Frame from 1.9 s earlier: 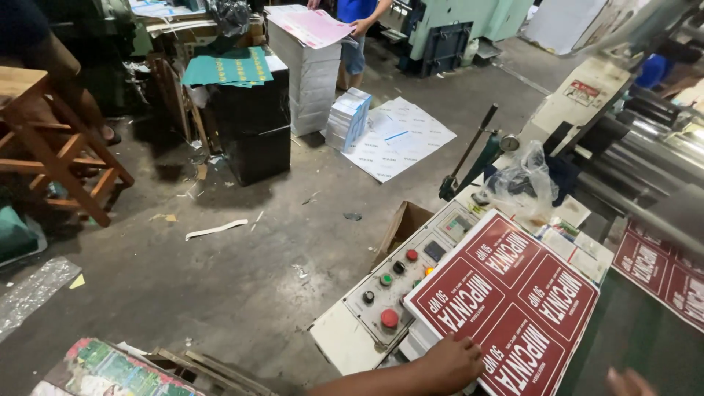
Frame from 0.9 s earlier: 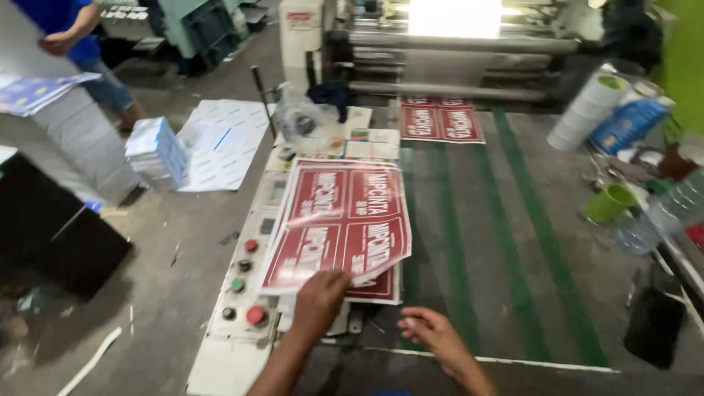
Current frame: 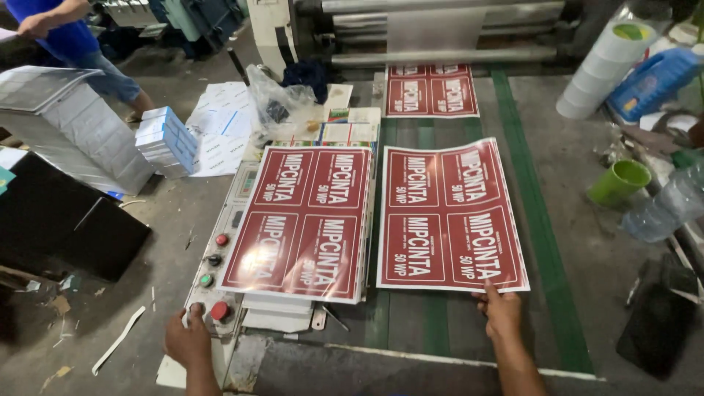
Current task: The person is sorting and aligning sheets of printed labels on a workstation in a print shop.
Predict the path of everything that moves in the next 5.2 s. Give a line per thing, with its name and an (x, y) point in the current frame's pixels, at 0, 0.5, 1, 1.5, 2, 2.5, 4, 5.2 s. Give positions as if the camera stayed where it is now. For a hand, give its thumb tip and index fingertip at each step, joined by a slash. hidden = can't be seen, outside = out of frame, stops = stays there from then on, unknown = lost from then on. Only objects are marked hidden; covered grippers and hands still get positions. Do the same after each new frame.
red printed label sheet: (444, 215) (437, 185) (438, 178) (435, 170) stops
left hand: (197, 305)/(186, 311) (201, 315)/(187, 319) (203, 316)/(191, 318) (200, 311)/(191, 318) (206, 308)/(191, 303) (205, 298)/(185, 304) (212, 277)/(220, 259) (316, 315)/(314, 285)
right hand: (486, 278)/(485, 275) (469, 236)/(468, 234) (481, 240)/(475, 245) (434, 322)/(435, 309) (415, 341)/(415, 326) (432, 340)/(431, 331) (461, 336)/(466, 338) (413, 356)/(410, 347)

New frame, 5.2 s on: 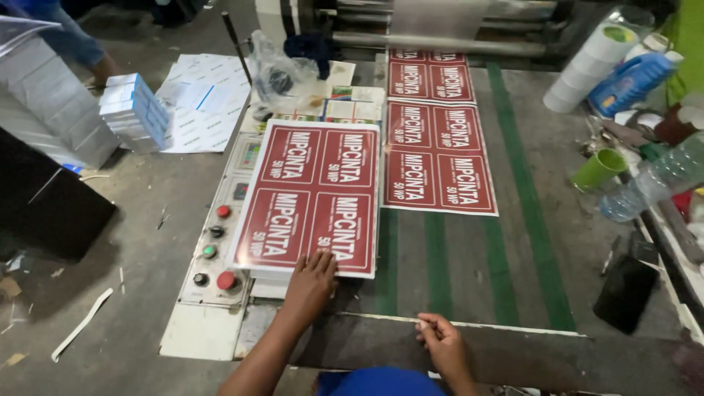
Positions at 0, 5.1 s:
black control knob: (200, 279) (186, 278)
left hand: (336, 285)/(333, 256) (200, 273)/(184, 273)

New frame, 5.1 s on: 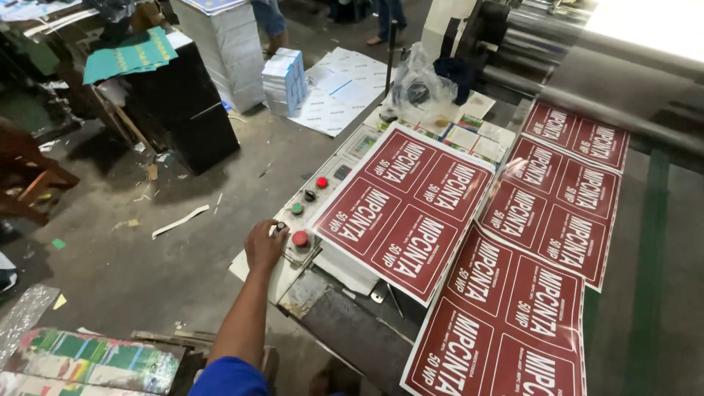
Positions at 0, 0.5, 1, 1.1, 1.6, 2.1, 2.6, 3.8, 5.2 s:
red printed label sheet: hidden hidden (517, 306) (525, 317) (532, 293) (564, 284) (565, 265) (658, 169) (658, 169)
red printed label sheet: (407, 202) (407, 202) (407, 202) (407, 202) (407, 202) (407, 202) (407, 202) (428, 232) (537, 325)
black control knob: (278, 228) (277, 225) (278, 228) (282, 233) (276, 231) (282, 235) (279, 237) (295, 234) (286, 237)
left hand: (286, 230)/(275, 223) (284, 227)/(275, 220) (284, 231)/(271, 226) (284, 234)/(272, 229) (282, 233)/(270, 229) (283, 236)/(271, 232) (280, 239)/(268, 234) (411, 311)/(425, 296) (281, 238)/(272, 237)

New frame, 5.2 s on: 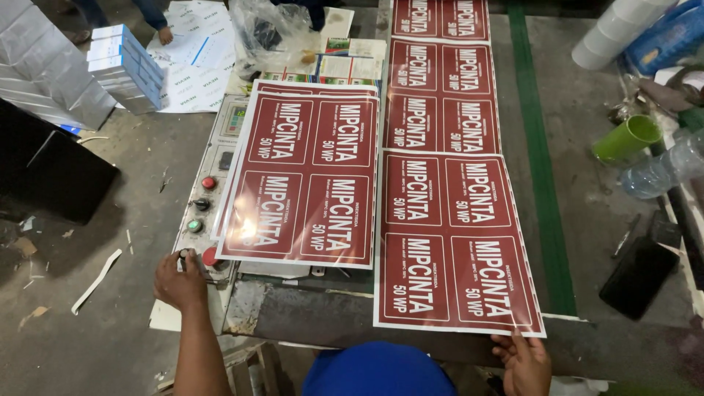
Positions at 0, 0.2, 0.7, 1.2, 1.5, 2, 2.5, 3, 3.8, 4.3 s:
red printed label sheet: (449, 232) (447, 230) (442, 217) (453, 188) (459, 57) stops
red printed label sheet: (306, 171) (306, 171) (306, 171) (305, 168) (304, 169) (341, 199) (418, 208) (456, 231) (443, 204) (449, 31)
red printed label sheet: hidden hidden hidden hidden hidden (256, 160) (256, 160) (308, 167) (313, 180) (333, 196)
left hand: (191, 253)/(182, 256) (193, 254)/(175, 256) (189, 253)/(170, 256) (329, 271)/(322, 238) (314, 257)/(317, 243) (388, 288)/(391, 270) (332, 262)/(318, 229) (306, 243)/(305, 236) (318, 254)/(316, 245) (366, 281)/(369, 267)
right hand: (516, 331)/(515, 322) (515, 328)/(514, 320) (498, 307)/(493, 302) (496, 260)/(488, 260) (472, 286)/(472, 275) (406, 278)/(400, 272) (482, 301)/(478, 291) (511, 327)/(505, 323) (491, 289)/(486, 290) (419, 288)/(413, 278)

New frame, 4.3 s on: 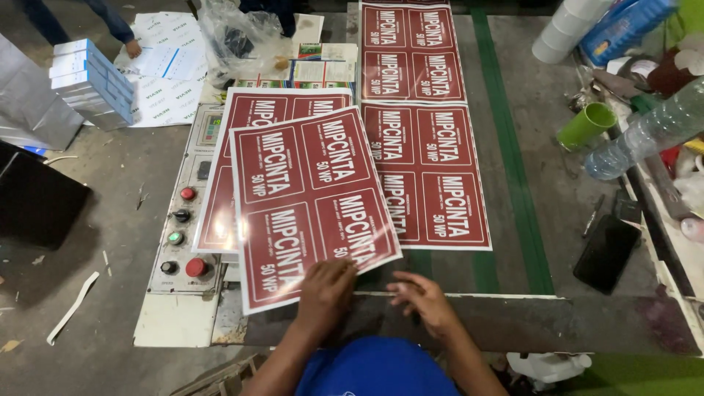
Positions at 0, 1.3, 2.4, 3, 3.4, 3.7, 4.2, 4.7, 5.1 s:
red printed label sheet: (309, 197) (433, 221) (425, 181) (409, 48) stops
red printed label sheet: (222, 181) (222, 181) (286, 163) (327, 201) (360, 204) (416, 208) (436, 218) (421, 193) (414, 151)
red printed label sheet: hidden hidden hidden (252, 163) (252, 163) (284, 164) (293, 168) (297, 178) (304, 189)
left hand: (351, 280)/(354, 266) (174, 269)/(163, 279) (299, 261)/(302, 247) (378, 296)/(375, 280) (330, 260)/(329, 250) (310, 265)/(300, 240) (298, 246)/(295, 237) (308, 253)/(304, 244) (342, 277)/(343, 263)
right hand: (404, 282)/(398, 273) (505, 313)/(501, 308) (476, 266)/(472, 265) (396, 287)/(387, 281) (435, 287)/(429, 282) (476, 300)/(472, 293) (496, 316)/(492, 310) (474, 276)/(472, 275) (433, 291)/(428, 282)

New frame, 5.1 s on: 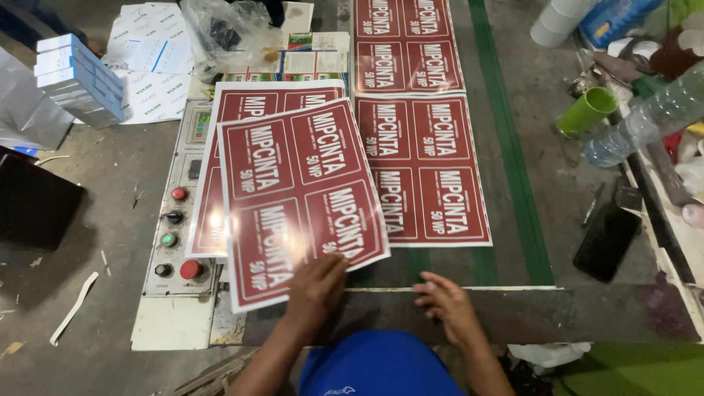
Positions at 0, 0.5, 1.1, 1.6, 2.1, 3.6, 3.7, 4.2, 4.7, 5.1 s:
red printed label sheet: (300, 190) (346, 206) (440, 211) (428, 219) (421, 184) (410, 85) stops
red printed label sheet: (212, 176) (212, 176) (288, 167) (288, 175) (283, 178) (435, 213) (433, 216) (417, 206) (404, 163) (404, 163)
red printed label sheet: hidden hidden hidden hidden hidden (281, 175) (282, 177) (284, 184) (290, 194) (325, 203)
left hand: (343, 274)/(344, 259) (342, 267)/(339, 248) (300, 262)/(301, 243) (294, 247)/(291, 238) (294, 251)/(292, 240) (290, 257)/(294, 240) (284, 250)/(287, 233) (293, 256)/(294, 238) (315, 268)/(322, 251) (382, 295)/(380, 267)
right hand: (435, 284)/(430, 274) (430, 283)/(424, 278) (501, 308)/(497, 300) (493, 311)/(488, 304) (477, 276)/(473, 271) (501, 309)/(498, 305) (500, 311)/(496, 308) (484, 293)/(480, 290) (470, 282)/(464, 274) (397, 287)/(387, 279)

